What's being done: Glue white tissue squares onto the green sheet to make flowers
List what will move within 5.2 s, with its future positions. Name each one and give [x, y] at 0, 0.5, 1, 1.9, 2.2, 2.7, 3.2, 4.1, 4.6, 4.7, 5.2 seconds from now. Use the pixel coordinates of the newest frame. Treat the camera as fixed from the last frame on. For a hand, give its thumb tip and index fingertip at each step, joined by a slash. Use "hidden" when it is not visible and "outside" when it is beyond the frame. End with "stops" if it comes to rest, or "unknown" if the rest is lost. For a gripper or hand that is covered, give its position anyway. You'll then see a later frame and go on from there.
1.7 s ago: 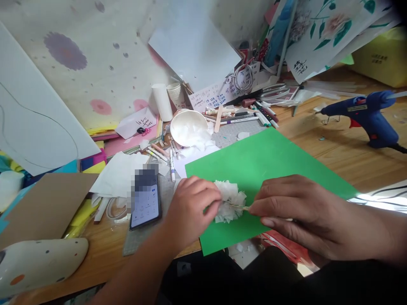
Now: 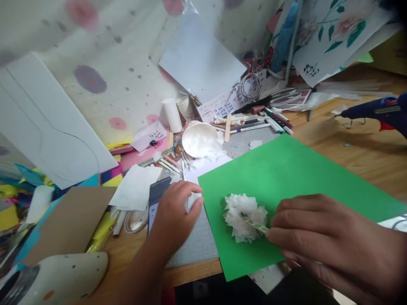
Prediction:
pointed wooden craft stick: [272, 230] [273, 233] [275, 235] [267, 222] [258, 219] [263, 207] [285, 214] [287, 208] [267, 218] [268, 219] [269, 212]
white tissue square: hidden [195, 163] [216, 174] [245, 209] [245, 206] [242, 206] [245, 206] hidden hidden hidden hidden
left hand: [194, 195]/[198, 195] [192, 167]/[197, 163] [211, 179]/[212, 181] [240, 215]/[243, 224] [236, 216]/[241, 223] [232, 215]/[235, 219] [238, 218]/[239, 223] [238, 221]/[242, 221] [238, 220]/[237, 221] [237, 219]/[238, 219] [237, 220]/[241, 223]

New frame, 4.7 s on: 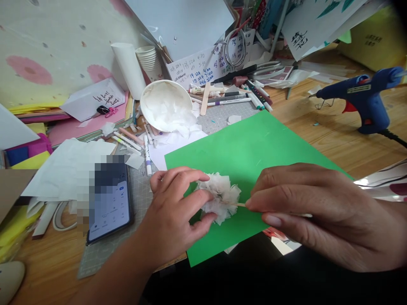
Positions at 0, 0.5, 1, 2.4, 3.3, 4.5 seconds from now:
pointed wooden craft stick: [245, 205] [248, 197] [244, 200] [253, 181] [270, 156] [293, 149]
white tissue square: hidden hidden hidden hidden [154, 142] [206, 152]
left hand: [208, 205]/[209, 204] [209, 205]/[213, 208] [209, 206]/[211, 209] [210, 210]/[211, 211] [155, 144]/[160, 143] [198, 155]/[200, 160]
right hand: [269, 223]/[253, 222] [273, 210]/[258, 209] [271, 211]/[254, 208] [253, 187]/[246, 186] [286, 138]/[274, 153] [314, 135]/[301, 148]

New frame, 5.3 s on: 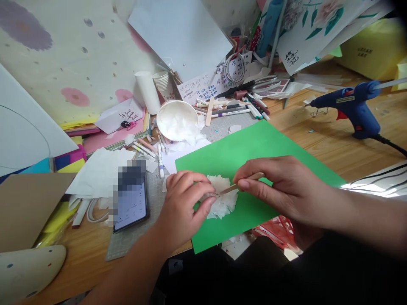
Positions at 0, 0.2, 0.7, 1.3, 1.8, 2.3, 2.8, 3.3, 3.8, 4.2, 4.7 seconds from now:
pointed wooden craft stick: [239, 184] [226, 190] [248, 175] [245, 182] [243, 176] [246, 173] [244, 172] [250, 164] [257, 171] [244, 167] [243, 163]
left hand: [210, 193]/[214, 196] [202, 192]/[208, 194] [206, 193]/[210, 196] [201, 193]/[208, 198] [204, 195]/[210, 201] [205, 198]/[213, 196] [204, 198]/[213, 199] [204, 201]/[219, 194] [208, 199]/[213, 193] [211, 203]/[218, 199] [215, 207]/[222, 192]
right hand: [242, 184]/[238, 191] [234, 187]/[230, 192] [246, 177]/[245, 183] [248, 187]/[239, 187] [245, 181]/[237, 181] [248, 179]/[240, 177] [243, 177]/[238, 177] [250, 164]/[244, 166] [257, 176]/[250, 173] [243, 169]/[240, 171] [247, 158]/[244, 161]

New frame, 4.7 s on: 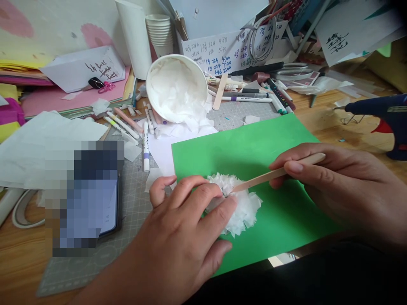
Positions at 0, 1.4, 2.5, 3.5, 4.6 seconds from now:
pointed wooden craft stick: [279, 173] [301, 181] [307, 190] [309, 190] [310, 191]
white tissue square: hidden hidden hidden [206, 158] [230, 195]
clump of white tissue squares: hidden [187, 121] [193, 136] [194, 132] [194, 132]
left hand: [225, 228]/[235, 207] [179, 113]/[186, 109] [179, 139]/[185, 134] [208, 167]/[209, 152] [229, 200]/[220, 197]
right hand: [287, 167]/[279, 170] [322, 162]/[295, 185] [330, 181]/[292, 190] [322, 181]/[296, 189] [325, 186]/[297, 191]

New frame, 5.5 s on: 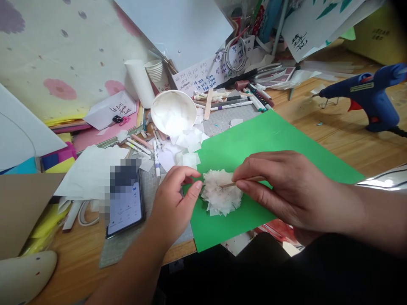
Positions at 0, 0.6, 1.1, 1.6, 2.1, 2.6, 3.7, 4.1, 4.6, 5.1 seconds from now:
pointed wooden craft stick: [242, 181] [224, 169] [229, 174] [292, 117] [326, 151] outside hidden hidden hidden hidden
clump of white tissue squares: [191, 141] [191, 141] [191, 141] [191, 141] [191, 141] [191, 141] [191, 141] [189, 135] [192, 131] [184, 134]
left hand: [196, 182]/[199, 178] [216, 205]/[210, 177] [217, 204]/[211, 177] [207, 198]/[205, 173] [224, 213]/[215, 172] [184, 283]/[187, 269] [188, 187]/[201, 180] [194, 155]/[202, 144] [180, 142]/[187, 143] [179, 161]/[179, 154]
right hand: [242, 184]/[236, 188] [220, 166]/[225, 176] [225, 173]/[227, 181] [299, 101]/[303, 112] [347, 142]/[326, 150] [387, 134]/[375, 158] [288, 193]/[259, 180] [284, 189]/[257, 182] [278, 163]/[260, 155] [261, 163]/[263, 167]

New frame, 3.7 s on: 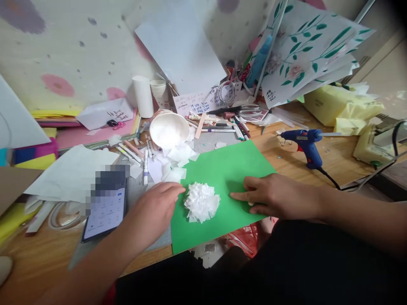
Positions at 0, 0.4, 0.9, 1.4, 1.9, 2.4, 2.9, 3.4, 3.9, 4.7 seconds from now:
clump of white tissue squares: [180, 157] [180, 150] [183, 147] [176, 150] stops
left hand: [173, 198]/[185, 192] [182, 169]/[190, 160] [171, 156]/[177, 157] [168, 173]/[168, 166] [169, 172]/[174, 171] [170, 174]/[172, 171] [170, 175]/[171, 166] [168, 174]/[170, 166] [172, 175]/[172, 166] [171, 176]/[173, 166]
right hand: [251, 209]/[231, 197] [249, 206]/[230, 198] [248, 185]/[236, 176] [235, 182]/[237, 186] [237, 179]/[236, 180] [242, 172]/[242, 177] [251, 198]/[235, 186] [260, 164]/[258, 155] [250, 178]/[249, 163] [244, 190]/[240, 168]

